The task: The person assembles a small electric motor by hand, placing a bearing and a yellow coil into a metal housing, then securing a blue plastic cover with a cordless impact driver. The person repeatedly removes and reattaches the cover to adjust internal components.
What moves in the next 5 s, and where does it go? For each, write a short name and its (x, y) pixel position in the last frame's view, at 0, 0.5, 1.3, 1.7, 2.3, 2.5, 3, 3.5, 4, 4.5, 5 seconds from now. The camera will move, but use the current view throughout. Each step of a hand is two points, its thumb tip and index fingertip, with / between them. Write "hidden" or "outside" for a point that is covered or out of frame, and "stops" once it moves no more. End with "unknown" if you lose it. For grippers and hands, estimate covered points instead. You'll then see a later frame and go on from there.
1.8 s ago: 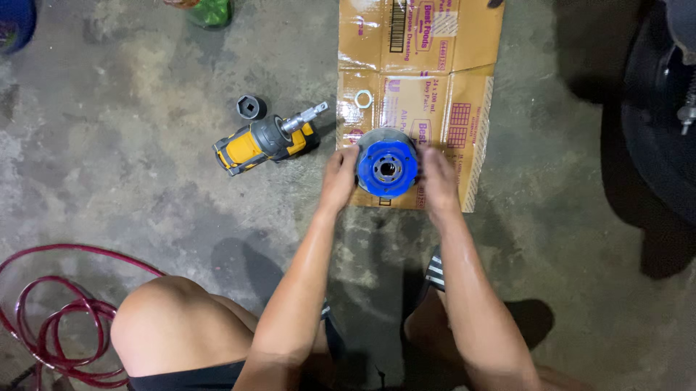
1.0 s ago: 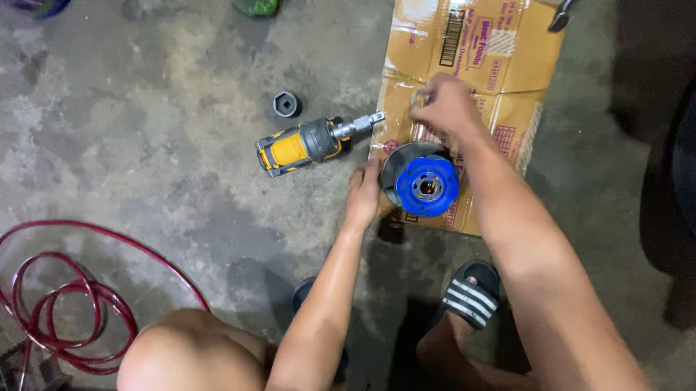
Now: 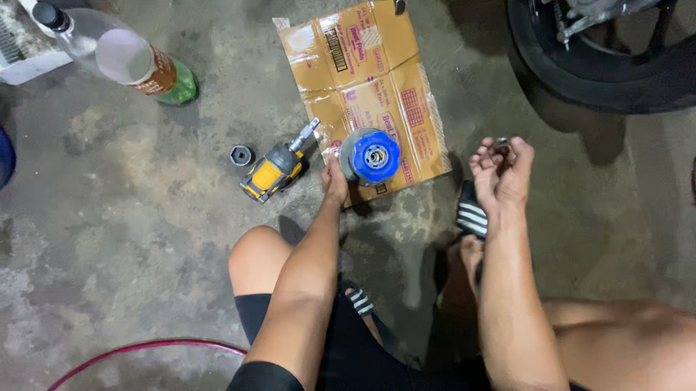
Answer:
silver metal nut: (501, 144) (426, 121) (410, 102) (409, 100) (407, 100) (407, 103) stops
round metal housing with blue cover: (374, 155) (378, 155) (386, 152) stops
left hand: (332, 156)/(330, 166) (338, 142)/(332, 157) (356, 132)/(348, 148) (357, 131)/(350, 144) (353, 130)/(351, 145) (353, 130)/(351, 144) (365, 122)/(352, 136) (364, 117)/(358, 125) (381, 113)/(365, 117) (372, 119)/(362, 122) (369, 129)/(359, 133)
right hand: (517, 143)/(503, 153) (435, 110)/(429, 116) (399, 103)/(414, 106) (397, 110)/(414, 109) (397, 107)/(412, 107) (397, 106)/(411, 106) (401, 112)/(412, 113) (398, 107)/(409, 111) (398, 108)/(410, 110) (400, 109)/(411, 111) (400, 121)/(409, 120)

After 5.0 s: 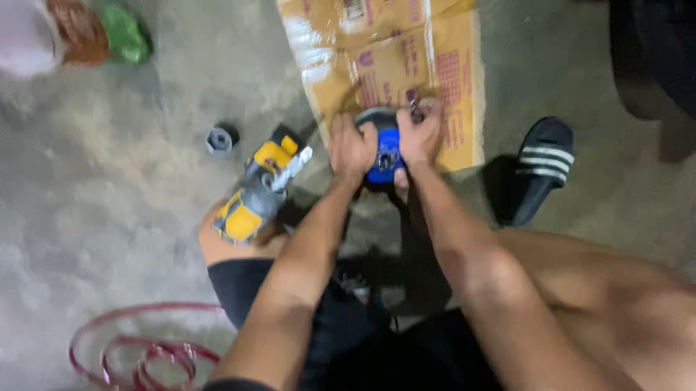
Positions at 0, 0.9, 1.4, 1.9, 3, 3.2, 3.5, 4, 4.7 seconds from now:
silver metal nut: (415, 106) (408, 120) (409, 123) (412, 141) (366, 169) stops
round metal housing with blue cover: (384, 153) (376, 162) stops
left hand: (364, 128)/(352, 124) (374, 129)/(365, 110) (370, 120)/(361, 121) (366, 124)/(357, 124) stops
right hand: (403, 117)/(416, 114) (393, 115)/(410, 120) (395, 118)/(410, 123) (399, 141)/(417, 138) (362, 181)/(368, 158) (362, 182)/(371, 158) (361, 181)/(369, 157) (362, 180)/(369, 158) (362, 179)/(376, 158)

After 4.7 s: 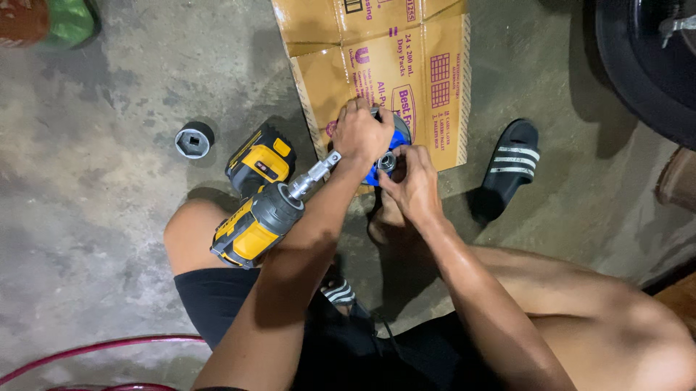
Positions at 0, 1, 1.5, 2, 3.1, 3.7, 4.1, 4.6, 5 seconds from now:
silver metal nut: (386, 162) (388, 161) (429, 103) (422, 96) (418, 96) (414, 91) (385, 93) (374, 89) (375, 85)
left hand: (382, 109)/(365, 109) (382, 106)/(365, 106) (380, 104)/(360, 101) (373, 104)/(363, 108) (355, 123)/(333, 123) (354, 121)/(336, 123) (355, 121)/(337, 123) (354, 119)/(336, 121) (358, 116)/(344, 116)
right hand: (381, 173)/(398, 150) (382, 174)/(398, 151) (424, 94)/(418, 107) (413, 92)/(419, 106) (407, 91)/(414, 108) (400, 84)/(419, 95) (368, 91)/(396, 88) (362, 98)/(385, 85) (366, 94)/(386, 85)

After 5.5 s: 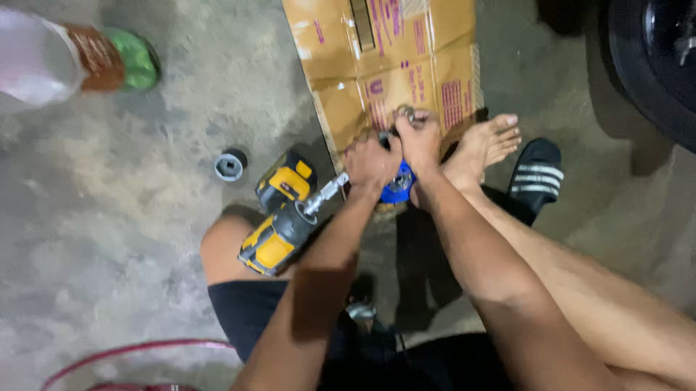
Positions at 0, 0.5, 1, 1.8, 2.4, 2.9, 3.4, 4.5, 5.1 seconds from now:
silver metal nut: (406, 114) (431, 146) (399, 182) (396, 181) (396, 182) (396, 181) (394, 184) (397, 177) (397, 177)
right hand: (402, 115)/(413, 115) (421, 155)/(439, 138) (394, 193)/(405, 172) (390, 192)/(405, 173) (390, 192)/(404, 172) (394, 196)/(406, 180) (394, 198)/(404, 170) (393, 189)/(403, 165) (392, 190)/(401, 167)

